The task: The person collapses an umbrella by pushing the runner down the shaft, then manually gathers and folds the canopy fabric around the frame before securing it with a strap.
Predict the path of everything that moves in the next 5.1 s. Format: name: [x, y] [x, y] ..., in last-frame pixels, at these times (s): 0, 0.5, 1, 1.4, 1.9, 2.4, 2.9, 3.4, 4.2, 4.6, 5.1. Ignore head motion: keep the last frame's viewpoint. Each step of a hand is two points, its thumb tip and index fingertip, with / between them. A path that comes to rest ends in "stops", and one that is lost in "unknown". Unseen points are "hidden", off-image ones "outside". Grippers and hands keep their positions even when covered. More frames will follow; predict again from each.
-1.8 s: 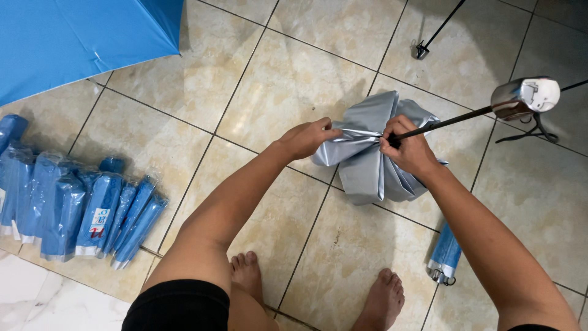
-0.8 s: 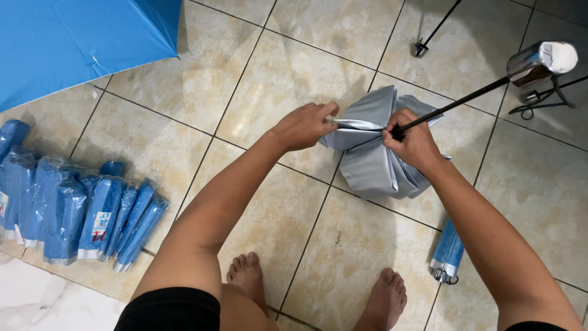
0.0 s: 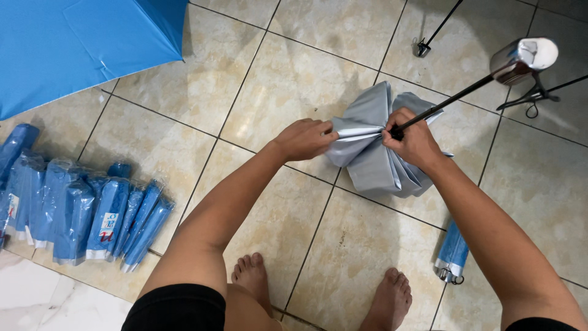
blue and silver folding umbrella: [388, 139] [390, 140] [392, 137] [390, 136] [391, 139] [387, 134] [379, 127] [381, 119] [373, 133] [383, 126] [402, 122]
left hand: [327, 145]/[331, 138] [338, 142]/[336, 144] [366, 180]/[369, 177] [374, 186]/[378, 182] [377, 191]/[384, 186] [372, 134]/[368, 132] [369, 119]/[367, 102] [364, 106]/[365, 105] [368, 141]/[368, 106] [378, 132]/[374, 108] [373, 127]/[367, 113]
right hand: [382, 132]/[390, 130] [384, 126]/[393, 126] [388, 127]/[399, 123] [384, 130]/[387, 128] [384, 128]/[393, 126] [405, 113]/[408, 110] [418, 87]/[418, 86] [429, 80]/[427, 83] [375, 97]/[374, 94] [363, 97]/[364, 93] [347, 102]/[346, 93]

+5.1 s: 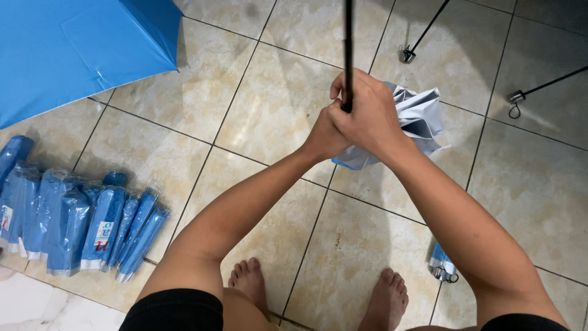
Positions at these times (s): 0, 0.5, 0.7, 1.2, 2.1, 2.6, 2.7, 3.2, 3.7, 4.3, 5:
blue and silver folding umbrella: [390, 124] [410, 99] [396, 63] [367, 51] [325, 38] [324, 33] [326, 33] [359, 28] [342, 36] [325, 55] [327, 44]
left hand: [364, 129]/[358, 117] [371, 113]/[373, 93] [366, 104]/[368, 79] [323, 34]/[320, 20] [256, 16]/outside [257, 22]/[292, 7] [260, 24]/[296, 7] [285, 22]/[330, 13] [267, 12]/[306, 14] [251, 9]/[299, 3] [244, 4]/[289, 2]
right hand: [337, 106]/[336, 97] [314, 89]/[323, 53] [347, 103]/[366, 85] [494, 73]/[497, 69] [357, 138]/[391, 90] [355, 114]/[379, 93] [346, 124]/[378, 96] [394, 96]/[418, 103] [360, 126]/[373, 120] [361, 161]/[413, 115] [348, 139]/[397, 97]

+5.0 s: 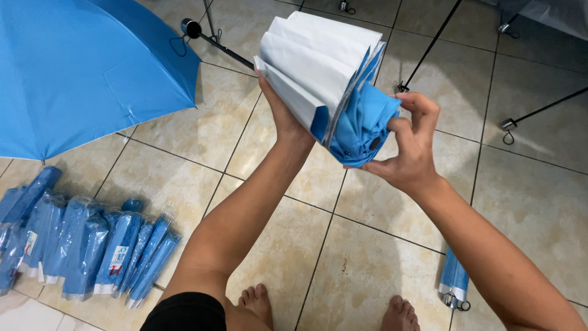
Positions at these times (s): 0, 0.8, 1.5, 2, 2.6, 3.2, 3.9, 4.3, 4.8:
blue and silver folding umbrella: [322, 85] [353, 78] [357, 83] [321, 113] [345, 119] [365, 125] [397, 134] [387, 134] [388, 143]
left hand: [255, 57]/[290, 53] [329, 68]/[320, 64] [331, 76]/[325, 74] [291, 110]/[297, 104] [314, 117]/[315, 108] [325, 121]/[329, 113] [360, 132]/[352, 115] [346, 116]/[342, 116] [375, 152]/[377, 138]
right hand: [344, 162]/[383, 126] [400, 104]/[419, 84] [402, 93]/[411, 89] [355, 132]/[387, 106] [384, 139]/[404, 129] [394, 138]/[395, 119] [429, 144]/[430, 125] [412, 139]/[412, 124] [414, 135]/[414, 128]

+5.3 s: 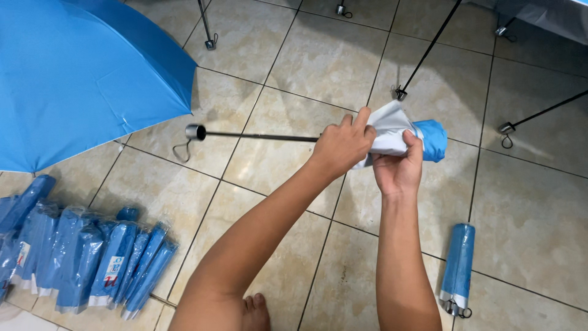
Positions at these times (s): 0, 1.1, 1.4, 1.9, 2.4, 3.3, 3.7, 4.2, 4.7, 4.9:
blue and silver folding umbrella: [379, 138] [361, 145] [362, 141] [375, 148] [365, 140] [322, 148] [327, 153] [329, 172] stops
left hand: [362, 139]/[363, 134] [341, 145]/[341, 146] [350, 140]/[354, 130] [355, 148]/[357, 131] [346, 131]/[346, 117] [312, 140]/[318, 138] [321, 143]/[324, 144] [328, 176]/[325, 161] [321, 175]/[325, 157] [320, 174]/[324, 155]
right hand: [406, 130]/[399, 124] [385, 137]/[382, 133] [393, 136]/[391, 128] [352, 145]/[385, 134] [335, 161]/[377, 144] [338, 170]/[345, 129] [349, 163]/[351, 147] [363, 175]/[359, 159] [353, 171]/[353, 144] [360, 133]/[354, 156]

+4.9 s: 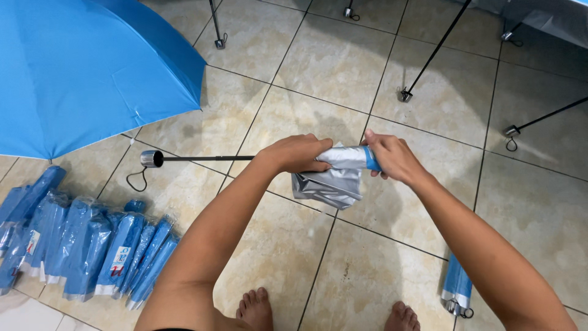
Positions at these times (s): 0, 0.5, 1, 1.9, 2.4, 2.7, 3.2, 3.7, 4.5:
blue and silver folding umbrella: [331, 165] [332, 163] [337, 162] [337, 160] [341, 162] [339, 156] [339, 135] [342, 139] [352, 148]
left hand: [326, 169]/[329, 151] [325, 171]/[323, 162] [329, 162]/[335, 145] [332, 172]/[326, 157] [336, 170]/[325, 167] [340, 164]/[326, 161] [339, 147]/[325, 152] [339, 152]/[324, 152] [344, 157]/[340, 138]
right hand: [366, 130]/[359, 153] [372, 131]/[366, 152] [352, 170]/[354, 151] [351, 174]/[358, 164] [361, 175]/[362, 165] [363, 175]/[359, 144] [339, 165]/[336, 157] [334, 172]/[331, 148] [370, 164]/[368, 125]

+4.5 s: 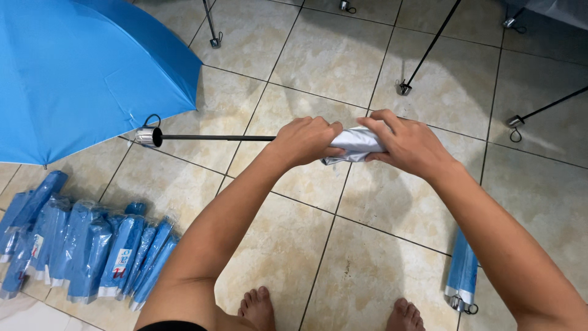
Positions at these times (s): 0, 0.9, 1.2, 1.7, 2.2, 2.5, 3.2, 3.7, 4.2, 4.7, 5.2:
blue and silver folding umbrella: [347, 143] [350, 157] [351, 157] [351, 160] [360, 157] [361, 154] [346, 114] [343, 111] [360, 155] [367, 166] [377, 174]
left hand: [339, 153]/[335, 134] [350, 168]/[344, 150] [330, 174]/[343, 156] [348, 171]/[333, 168] [351, 151]/[335, 161] [348, 136]/[334, 156] [328, 109]/[342, 105] [324, 108]/[338, 105] [351, 144]/[360, 150] [354, 150]/[365, 161] [359, 154]/[374, 166]
right hand: [366, 159]/[362, 119] [368, 176]/[375, 162] [371, 179]/[368, 162] [373, 179]/[368, 163] [374, 165]/[376, 167] [380, 137]/[388, 163] [398, 142]/[399, 120] [376, 150]/[363, 145] [381, 128]/[381, 133] [382, 139]/[380, 140] [386, 149]/[380, 145]

